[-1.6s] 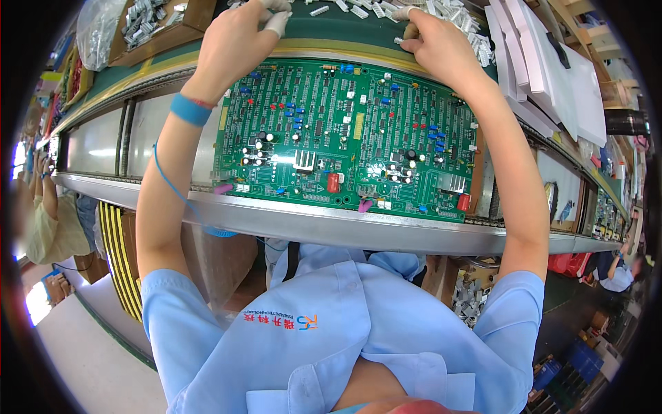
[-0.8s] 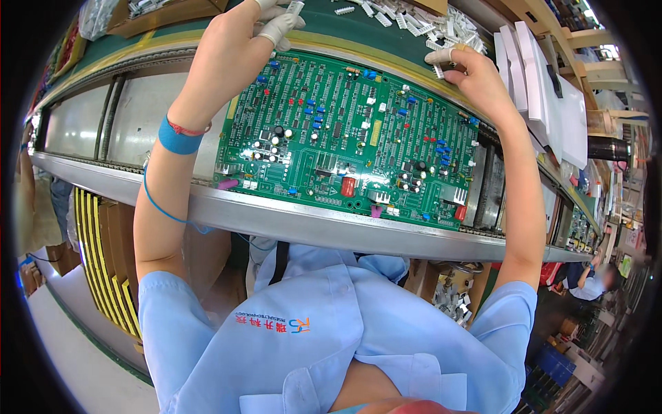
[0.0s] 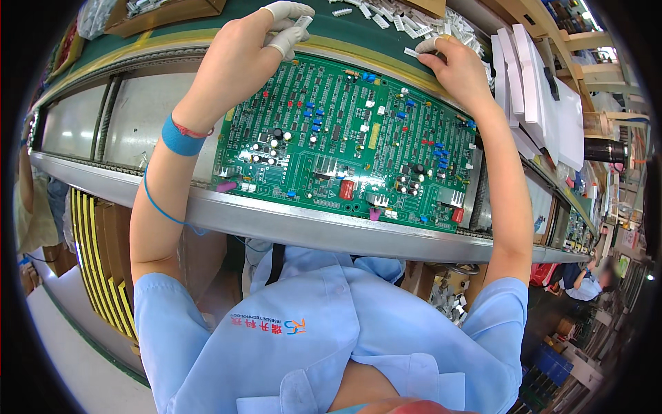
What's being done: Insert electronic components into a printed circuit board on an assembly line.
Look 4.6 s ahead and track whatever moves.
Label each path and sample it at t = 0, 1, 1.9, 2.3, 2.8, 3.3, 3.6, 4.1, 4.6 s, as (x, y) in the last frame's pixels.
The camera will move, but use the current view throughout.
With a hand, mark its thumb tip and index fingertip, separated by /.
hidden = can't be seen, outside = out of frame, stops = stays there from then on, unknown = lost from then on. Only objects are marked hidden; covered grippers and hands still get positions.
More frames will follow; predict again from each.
white pin connector: (303, 22) (339, 60) (374, 182) (382, 188) (392, 195) stops
white pin connector: (412, 53) (411, 95) hidden hidden (429, 98) (424, 100) (426, 103) (428, 101) (436, 104)
white pin connector: hidden hidden hidden hidden hidden hidden (340, 12) (340, 16) (272, 48)
green circuit board: (422, 157) (422, 157) (423, 163) (430, 168) stops
left hand: (291, 31)/(304, 13) (333, 70)/(327, 64) (364, 182)/(347, 187) (371, 184)/(354, 190) (374, 185)/(356, 183) (335, 14)/(328, 7) (333, 13)/(318, 9) (338, 14)/(326, 9) (265, 52)/(262, 48)
right hand: (424, 57)/(426, 50) (423, 96)/(421, 94) (431, 99)/(431, 96) (438, 100)/(435, 98) (446, 102)/(440, 100) (433, 100)/(434, 99) (434, 103)/(437, 102) (437, 104)/(439, 101) (442, 97)/(439, 87)

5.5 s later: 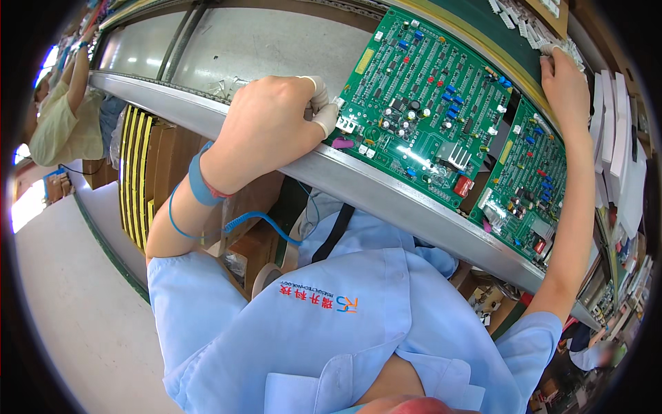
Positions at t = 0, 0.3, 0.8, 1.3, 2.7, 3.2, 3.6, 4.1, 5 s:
white pin connector: (337, 103) (344, 107) (345, 116) stops
white pin connector: (544, 51) (543, 59) (436, 29) stops
black rectangular component: hidden hidden hidden hidden hidden (609, 161) (517, 207) stops
small aluminium heat sink: hidden hidden hidden hidden outside outside (530, 178) (509, 198) (510, 208)
left hand: (322, 112)/(310, 111) (327, 110)/(314, 110) outside outside outside outside (523, 180)/(527, 165) (492, 194)/(507, 186) (490, 201)/(510, 201)
right hand: (543, 60)/(548, 55) (550, 63)/(551, 56) (454, 30)/(445, 24) (453, 43)/(447, 35) unknown

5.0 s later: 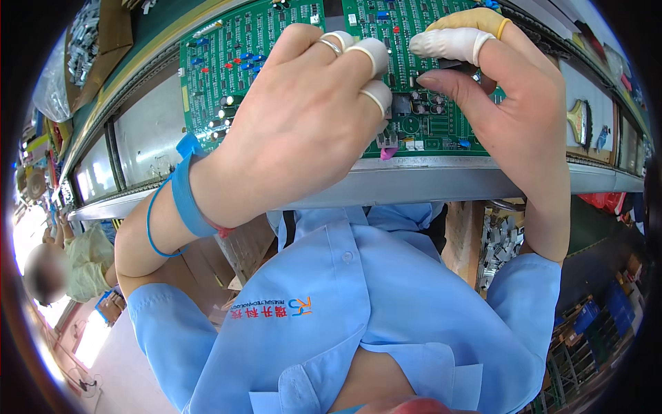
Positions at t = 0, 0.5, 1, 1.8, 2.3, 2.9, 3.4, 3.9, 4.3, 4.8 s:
black rectangular component: (455, 65) (457, 62) (465, 54) (326, 28) (201, 121) (213, 135) stops
small aluminium heat sink: (387, 110) (382, 112) (390, 112) (403, 112) stops
small aluminium heat sink: hidden hidden hidden hidden hidden hidden (172, 127) (212, 135) (216, 140) (221, 147)
left hand: (355, 121)/(373, 104) (361, 124)/(378, 102) (366, 126)/(372, 111) (85, 75)/(90, 64) (84, 50)/(83, 44) (100, 82)/(103, 68) (163, 135)/(155, 122) (203, 146)/(199, 131) (199, 139)/(198, 121) (129, 42)/(129, 28)
right hand: (435, 75)/(427, 42) (432, 79)/(436, 39) (450, 62)/(441, 31) (351, 45)/(314, 16) (221, 118)/(195, 111) (234, 130)/(204, 126) (228, 110)/(200, 98) (292, 54)/(264, 21) outside unknown

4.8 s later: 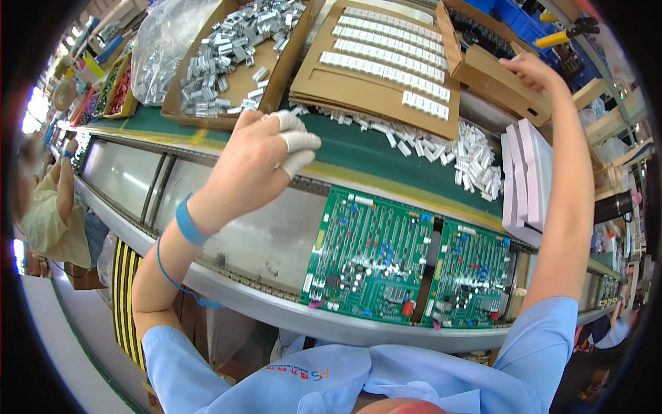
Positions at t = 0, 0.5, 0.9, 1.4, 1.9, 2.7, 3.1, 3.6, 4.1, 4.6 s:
white block connector: hidden (327, 55) (330, 56) (361, 129) (346, 300) (348, 300) (348, 302) (355, 303) stops
white block connector: hidden (335, 57) (338, 57) (367, 129) hidden hidden hidden hidden hidden hidden
dark cylindrical capacitor: hidden hidden hidden hidden hidden hidden hidden (476, 284) (365, 294) (347, 295)
dark cylindrical capacitor: hidden hidden hidden hidden hidden hidden hidden (484, 303) (411, 297) (449, 303)
left hand: (307, 153)/(315, 141) (321, 54)/(332, 46) (332, 57)/(332, 46) (364, 137)/(361, 127) (335, 303)/(345, 292) (349, 301)/(347, 288) (345, 301)/(344, 292) (348, 304)/(352, 294) (312, 301)/(325, 295) (271, 302)/(271, 298)
right hand: (503, 59)/(509, 64) (458, 49)/(454, 47) (467, 47)/(469, 44) (438, 104)/(438, 99) (411, 192)/(409, 187) (423, 254)/(416, 242) (439, 273)/(428, 257) (472, 291)/(457, 271) (377, 296)/(376, 280) (358, 296)/(358, 287)

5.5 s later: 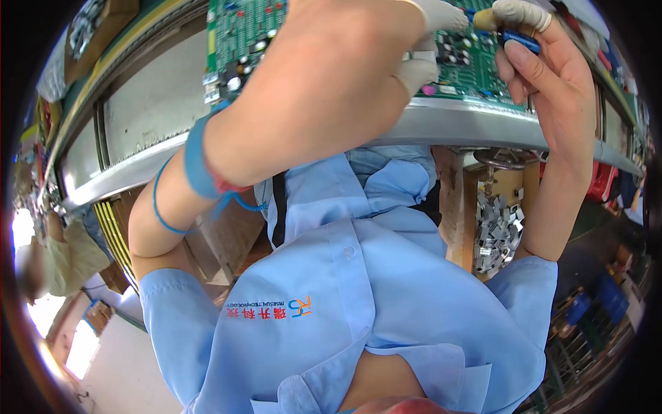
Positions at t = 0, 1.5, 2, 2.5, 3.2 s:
white block connector: (424, 57) hidden (470, 90) stops
dark cylindrical capacitor: (520, 42) (500, 65) (458, 78) (455, 75) (418, 59)
left hand: (409, 61)/(448, 12) (460, 91)/(496, 68) outside (254, 4)/outside (198, 1)/outside
right hand: (502, 41)/(491, 12) (530, 74)/(518, 60) (479, 83)/(473, 61) (479, 83)/(464, 65) (596, 165)/(600, 152)

